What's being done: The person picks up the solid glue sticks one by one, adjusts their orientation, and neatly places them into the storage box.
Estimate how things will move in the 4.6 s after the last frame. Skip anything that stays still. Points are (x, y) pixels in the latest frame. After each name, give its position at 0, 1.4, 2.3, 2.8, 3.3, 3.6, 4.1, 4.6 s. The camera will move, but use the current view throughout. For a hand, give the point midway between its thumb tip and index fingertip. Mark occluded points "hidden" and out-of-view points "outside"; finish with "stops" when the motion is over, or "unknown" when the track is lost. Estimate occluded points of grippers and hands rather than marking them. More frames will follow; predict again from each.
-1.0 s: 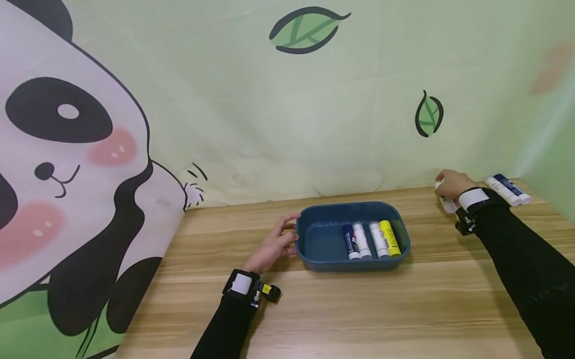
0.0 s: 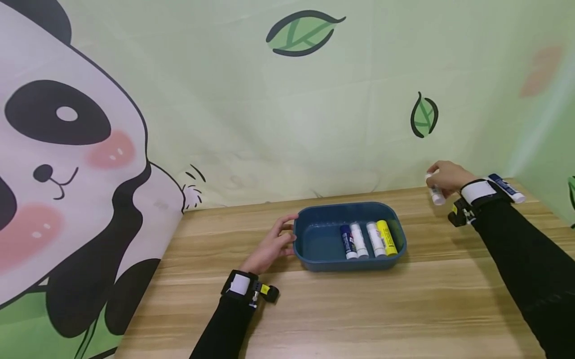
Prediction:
white glue stick: (435, 190) (387, 196) (351, 221) (346, 230) (344, 240) stops
right hand: (415, 179) (367, 184) (333, 210) (329, 219) (330, 231) stops

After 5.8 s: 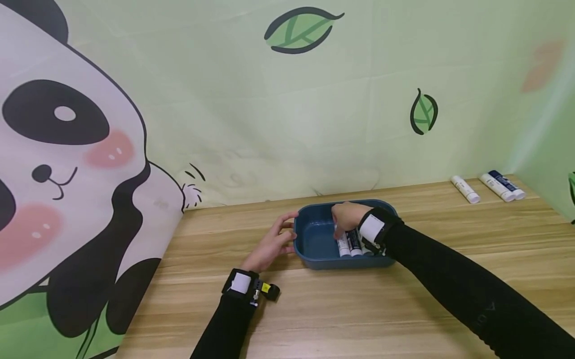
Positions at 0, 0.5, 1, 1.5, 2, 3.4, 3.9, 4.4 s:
right hand: (329, 227) (329, 227) (330, 226) (332, 217) (346, 194) (433, 173) (446, 173) (444, 175)

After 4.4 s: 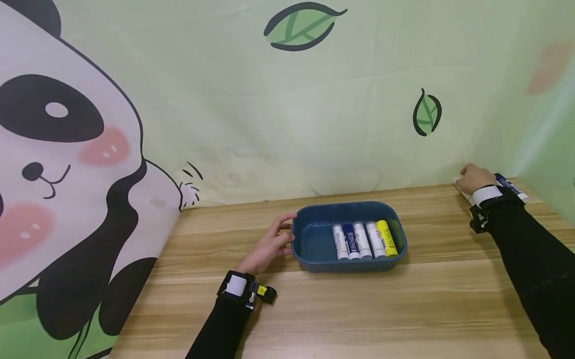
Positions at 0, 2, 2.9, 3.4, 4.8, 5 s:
white glue stick: (466, 191) hidden (430, 189) (425, 192) (414, 188) (407, 186)

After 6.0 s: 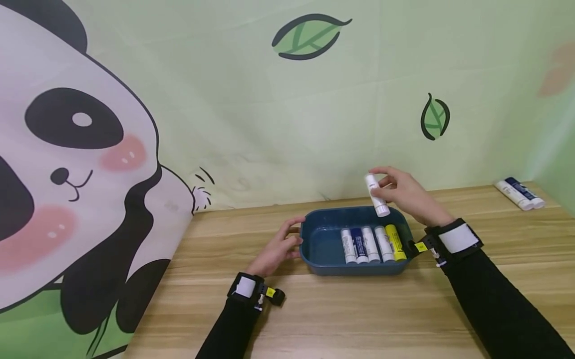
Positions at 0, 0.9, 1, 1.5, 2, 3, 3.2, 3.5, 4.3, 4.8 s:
white glue stick: (377, 195) (361, 206) (360, 207) (357, 211) (349, 214) (340, 236) (341, 239) (340, 243) (340, 248) (340, 248)
right hand: (361, 181) (344, 192) (343, 193) (341, 196) (333, 200) (325, 225) (327, 230) stops

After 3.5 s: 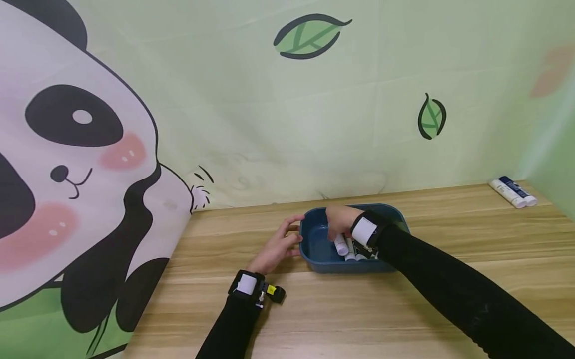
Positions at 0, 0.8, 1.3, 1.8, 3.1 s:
right hand: (326, 232) (325, 232) (325, 232) (325, 231) (334, 210)

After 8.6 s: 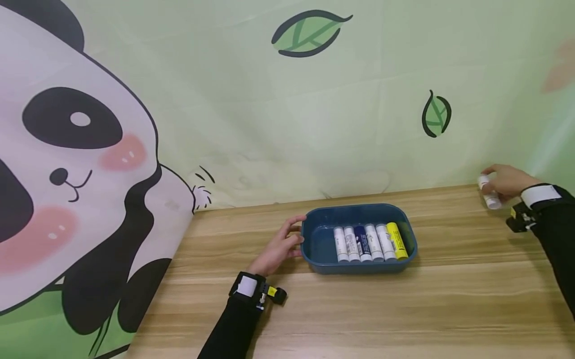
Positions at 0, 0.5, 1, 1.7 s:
white glue stick: hidden (478, 190) (461, 187) (444, 188)

